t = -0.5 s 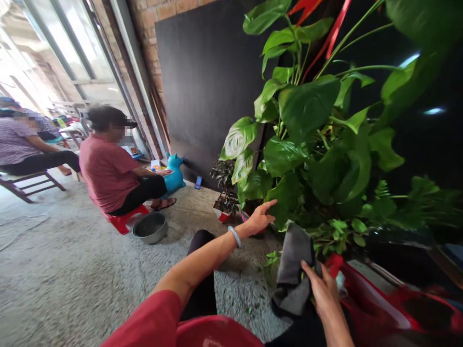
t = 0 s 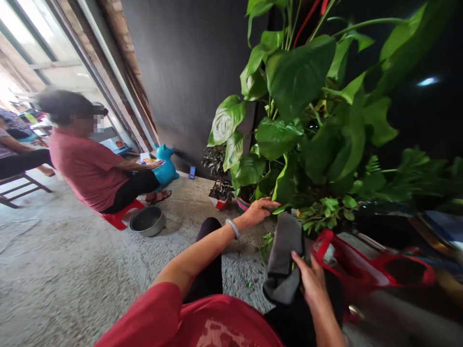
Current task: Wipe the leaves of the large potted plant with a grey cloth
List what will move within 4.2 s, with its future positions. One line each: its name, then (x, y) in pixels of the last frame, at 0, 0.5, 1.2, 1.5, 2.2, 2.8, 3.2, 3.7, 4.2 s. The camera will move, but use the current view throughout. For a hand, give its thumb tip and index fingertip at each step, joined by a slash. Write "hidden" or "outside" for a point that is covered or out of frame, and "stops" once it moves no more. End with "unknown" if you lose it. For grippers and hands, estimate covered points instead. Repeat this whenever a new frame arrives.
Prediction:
grey cloth with yellow underside: (284, 260) (317, 221) (254, 258) (265, 269) (257, 246) (242, 203) (243, 197) (245, 182) (245, 230)
left hand: (271, 215)/(280, 206) (266, 247)/(267, 235) unknown
right hand: (294, 246)/(295, 244) (316, 219)/(331, 214) (262, 247)/(265, 240) (268, 259)/(273, 254) (258, 242)/(267, 238) (242, 195)/(255, 191) (240, 185)/(254, 182) (242, 180)/(255, 177) (244, 217)/(254, 216)

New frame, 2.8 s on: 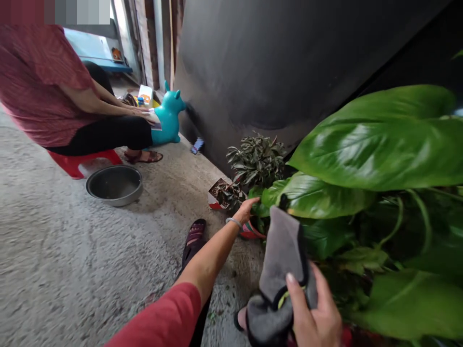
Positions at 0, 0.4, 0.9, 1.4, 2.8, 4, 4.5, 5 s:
grey cloth with yellow underside: (281, 275) (277, 255) (291, 233) (258, 307) outside (278, 273) (262, 269) (279, 332)
left hand: (260, 197)/(260, 200) (270, 202)/(264, 204) (264, 201)/(256, 205) unknown
right hand: (292, 273)/(302, 260) (289, 243)/(299, 236) (295, 237)/(307, 231) (269, 292)/(272, 278) (339, 338)/(338, 314) (292, 267)/(294, 260) (266, 269)/(278, 263) outside/(290, 324)

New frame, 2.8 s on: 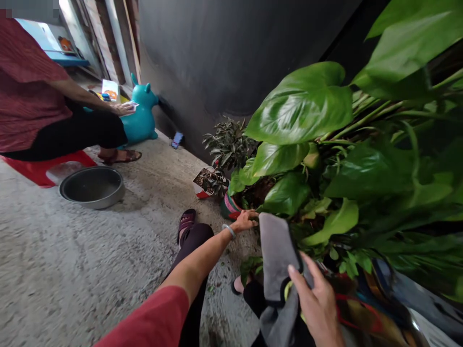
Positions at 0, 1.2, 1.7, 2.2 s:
grey cloth with yellow underside: (280, 275) (257, 233) (245, 234) (258, 271)
left hand: (258, 222)/(260, 218) (248, 207)/(253, 214) (251, 222)/(252, 220) (241, 143)/(250, 154)
right hand: (295, 260)/(299, 249) (266, 225)/(270, 222) (247, 232)/(258, 228) (262, 282)/(267, 266)

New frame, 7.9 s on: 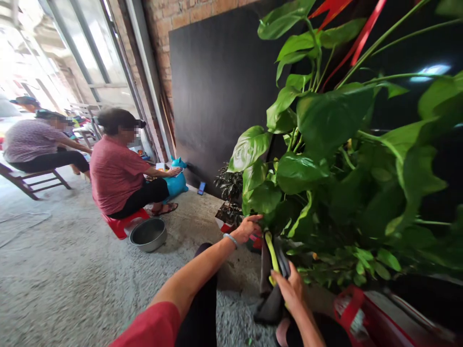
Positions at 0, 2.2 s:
grey cloth with yellow underside: (273, 277) (338, 225)
left hand: (258, 229)/(260, 218) (267, 224)/(265, 222)
right hand: (276, 261)/(281, 253) (339, 233)/(347, 225)

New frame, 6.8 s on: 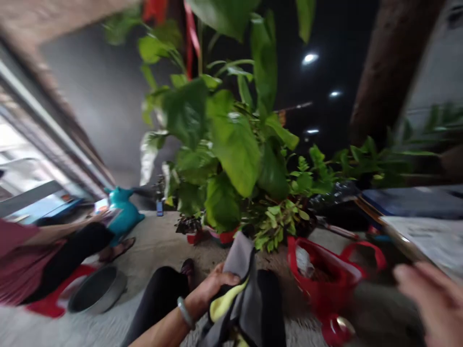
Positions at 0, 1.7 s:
grey cloth with yellow underside: (233, 294) (239, 262)
left hand: (238, 280)/(242, 273) (193, 198)/(190, 189)
right hand: (360, 265)/(367, 260) (232, 247)/(250, 238)

